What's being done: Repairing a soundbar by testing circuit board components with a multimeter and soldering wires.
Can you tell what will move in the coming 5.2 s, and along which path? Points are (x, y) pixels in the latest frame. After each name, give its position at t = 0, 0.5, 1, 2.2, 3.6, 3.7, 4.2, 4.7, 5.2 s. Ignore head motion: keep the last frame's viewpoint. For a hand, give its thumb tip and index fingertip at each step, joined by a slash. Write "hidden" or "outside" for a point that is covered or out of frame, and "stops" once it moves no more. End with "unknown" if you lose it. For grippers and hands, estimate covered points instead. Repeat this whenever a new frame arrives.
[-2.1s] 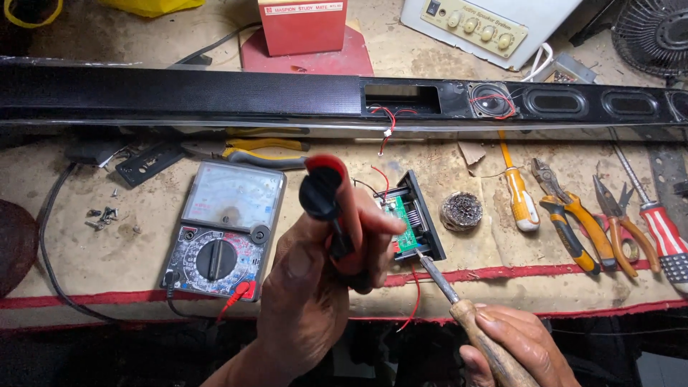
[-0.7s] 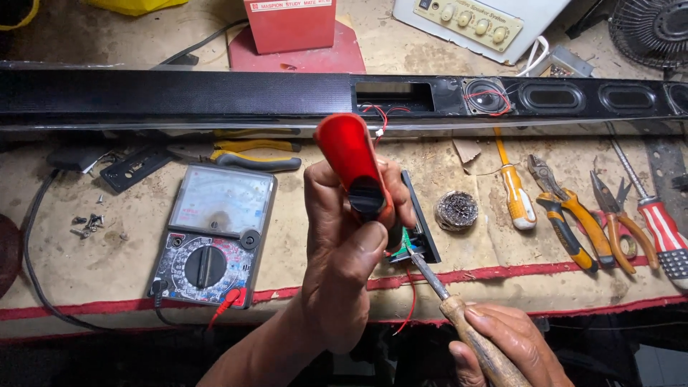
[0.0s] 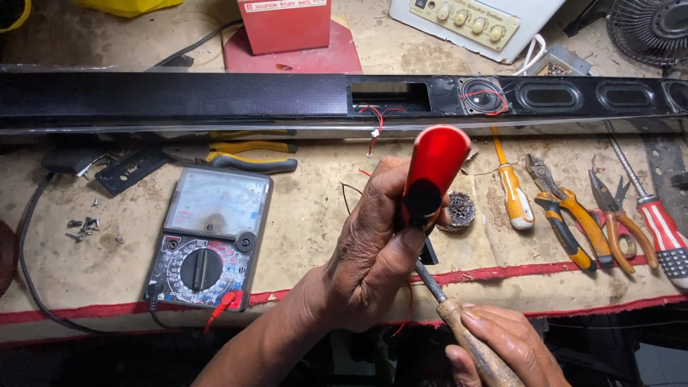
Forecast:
red and black desoldering pump: (429, 188) (471, 210) (284, 237) (311, 212) (333, 205) (338, 200) (355, 186) (351, 194) (353, 197)
wooden-handled soldering iron: (460, 326) (459, 328) (541, 304) (461, 324) (454, 322) (454, 322) (461, 318) (464, 320) (461, 323)
left hand: (414, 232)/(440, 191) (431, 242)/(461, 194) (318, 269)/(346, 215) (322, 259)/(350, 190) (345, 253)/(370, 180) (349, 251)/(374, 178) (366, 230)/(384, 167) (365, 231)/(381, 170) (368, 237)/(383, 175)
right hand: (449, 347)/(468, 315) (448, 358)/(469, 326) (535, 315)/(554, 291) (454, 356)/(480, 329) (442, 349)/(471, 326) (441, 347)/(470, 326) (458, 343)/(477, 315) (464, 348)/(481, 316) (461, 350)/(477, 323)

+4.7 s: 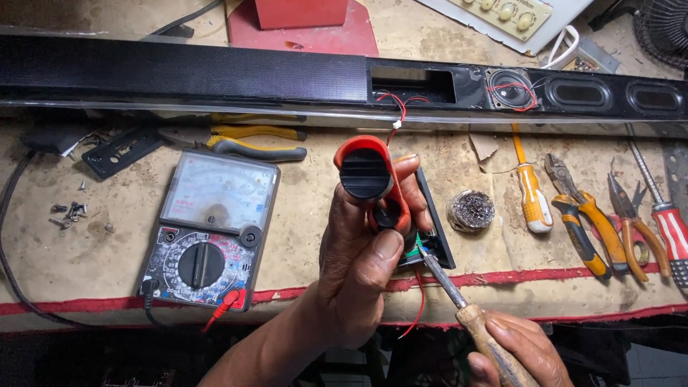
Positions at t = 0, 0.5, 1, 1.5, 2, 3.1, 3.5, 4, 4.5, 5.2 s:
red and black desoldering pump: (376, 193) (378, 197) (372, 197) (374, 197) (373, 195) (348, 279) (451, 216) (463, 204) (482, 218) (346, 259)
left hand: (393, 237)/(410, 168) (395, 243)/(411, 173) (393, 242)/(411, 176) (392, 243)/(411, 175) (394, 243)/(411, 167) (348, 292)/(359, 311) (453, 281)/(461, 208) (455, 254)/(478, 200) (461, 263)/(487, 211) (394, 305)/(409, 220)
right hand: (474, 354)/(493, 322) (472, 356)/(489, 329) (471, 355)/(486, 330) (480, 348)/(491, 322) (462, 354)/(480, 329) (464, 356)/(482, 325) (467, 357)/(482, 327) (464, 354)/(481, 325) (463, 355)/(478, 326) (464, 367)/(491, 340)

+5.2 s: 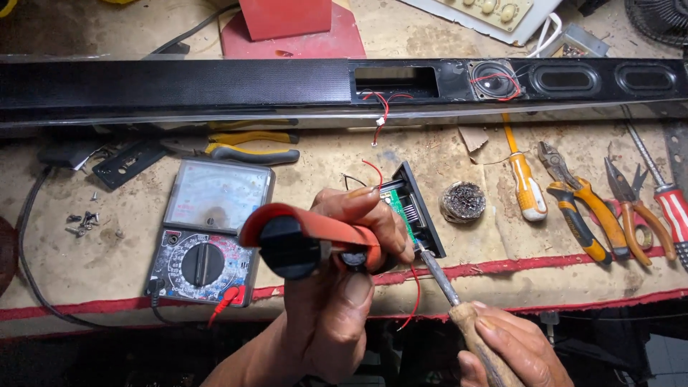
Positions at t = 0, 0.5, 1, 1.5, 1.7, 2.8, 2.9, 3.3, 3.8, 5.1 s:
red and black desoldering pump: (317, 242) (327, 212) (335, 219) (349, 218) (354, 219) (352, 220) (344, 219) (312, 215) (325, 209) (391, 171)
wooden-handled soldering iron: (469, 325) (526, 327) (547, 264) (477, 316) (471, 310) (467, 309) (467, 310) (465, 310) (462, 301) (465, 311)
left hand: (362, 282)/(376, 204) (356, 255)/(364, 204) (357, 237)/(358, 198) (383, 241)/(366, 219) (388, 242)/(366, 229) (376, 235)/(367, 223) (369, 232)/(362, 206) (323, 238)/(346, 179) (288, 216)/(371, 217) (407, 212)/(415, 148)
right hand: (462, 354)/(486, 325) (527, 373)/(548, 324) (533, 253)/(544, 236) (484, 352)/(503, 318) (475, 337)/(488, 307) (468, 332)/(483, 302) (468, 331)/(483, 301) (466, 330)/(478, 300) (462, 326)/(480, 298) (460, 330)/(475, 300)

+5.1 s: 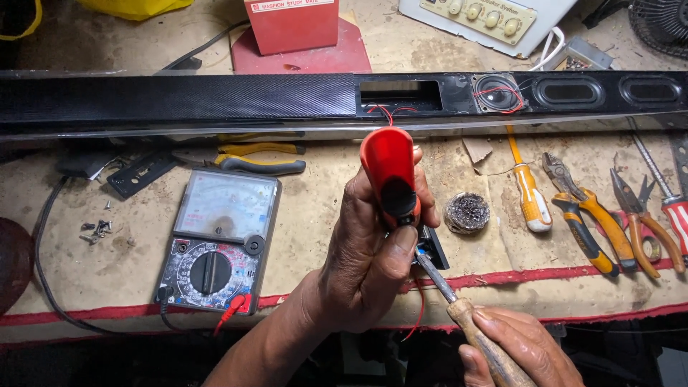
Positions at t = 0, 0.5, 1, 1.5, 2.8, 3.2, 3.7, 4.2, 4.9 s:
red and black desoldering pump: (394, 186) (402, 187) (456, 229) (270, 230) (324, 240) (370, 195) (396, 184) (454, 221) (271, 284)
wooden-handled soldering iron: (469, 324) (468, 323) (485, 353) (480, 321) (474, 320) (473, 321) (472, 319) (474, 331) (480, 328)
left hand: (410, 227)/(418, 164) (413, 237)/(420, 179) (429, 262)/(448, 207) (313, 278)/(310, 201) (314, 253)/(349, 271) (390, 248)/(402, 183) (405, 234)/(419, 168) (434, 252)/(450, 201) (325, 305)/(337, 241)
right hand: (464, 343)/(479, 313) (463, 342)/(477, 312) (514, 383)/(499, 360) (481, 356)/(498, 319) (473, 347)/(489, 312) (469, 345)/(483, 310) (470, 345)/(484, 309) (471, 370)/(490, 328) (482, 360)/(499, 321)

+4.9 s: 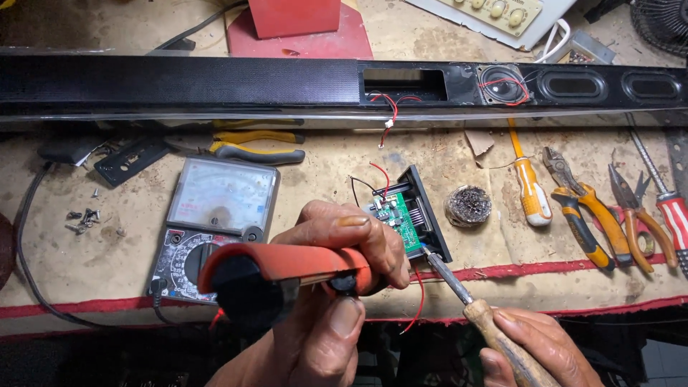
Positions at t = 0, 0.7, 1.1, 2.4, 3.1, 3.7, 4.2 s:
red and black desoldering pump: (290, 276) (347, 230) (366, 212) (294, 223) (335, 231) (345, 231) (348, 229)
left hand: (348, 299)/(360, 232) (386, 270)/(398, 200) (395, 253)/(411, 185) (298, 267)/(365, 244) (309, 264)/(389, 248) (316, 262)/(393, 250) (320, 258)/(394, 250)

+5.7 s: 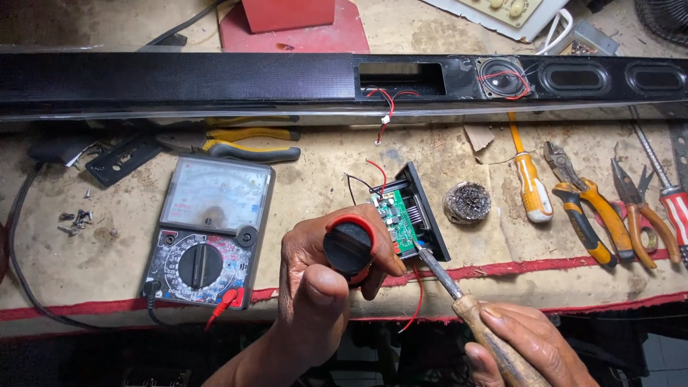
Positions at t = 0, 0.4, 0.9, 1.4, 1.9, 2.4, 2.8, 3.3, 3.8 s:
red and black desoldering pump: (350, 249) (355, 249) (358, 250) (358, 246) (427, 206) (434, 198) (511, 230) (269, 267) (325, 185)
wooden-handled soldering iron: (474, 318) (478, 319) (476, 316) (478, 316) (475, 318) (477, 318) (480, 324) (478, 325) (519, 309)
left hand: (321, 276)/(401, 276) (321, 278)/(401, 278) (332, 275)/(401, 278) (356, 263)/(393, 263) (423, 250)/(445, 213) (429, 249)/(452, 204) (468, 251)/(498, 199) (326, 304)/(335, 219) (339, 217)/(328, 159)
right hand: (469, 344)/(490, 310) (474, 344)/(495, 311) (473, 346)/(492, 305) (476, 335)/(489, 305) (468, 338)/(483, 304) (467, 339)/(485, 304) (474, 354)/(488, 313) (472, 358)/(494, 318) (517, 372)/(527, 323)

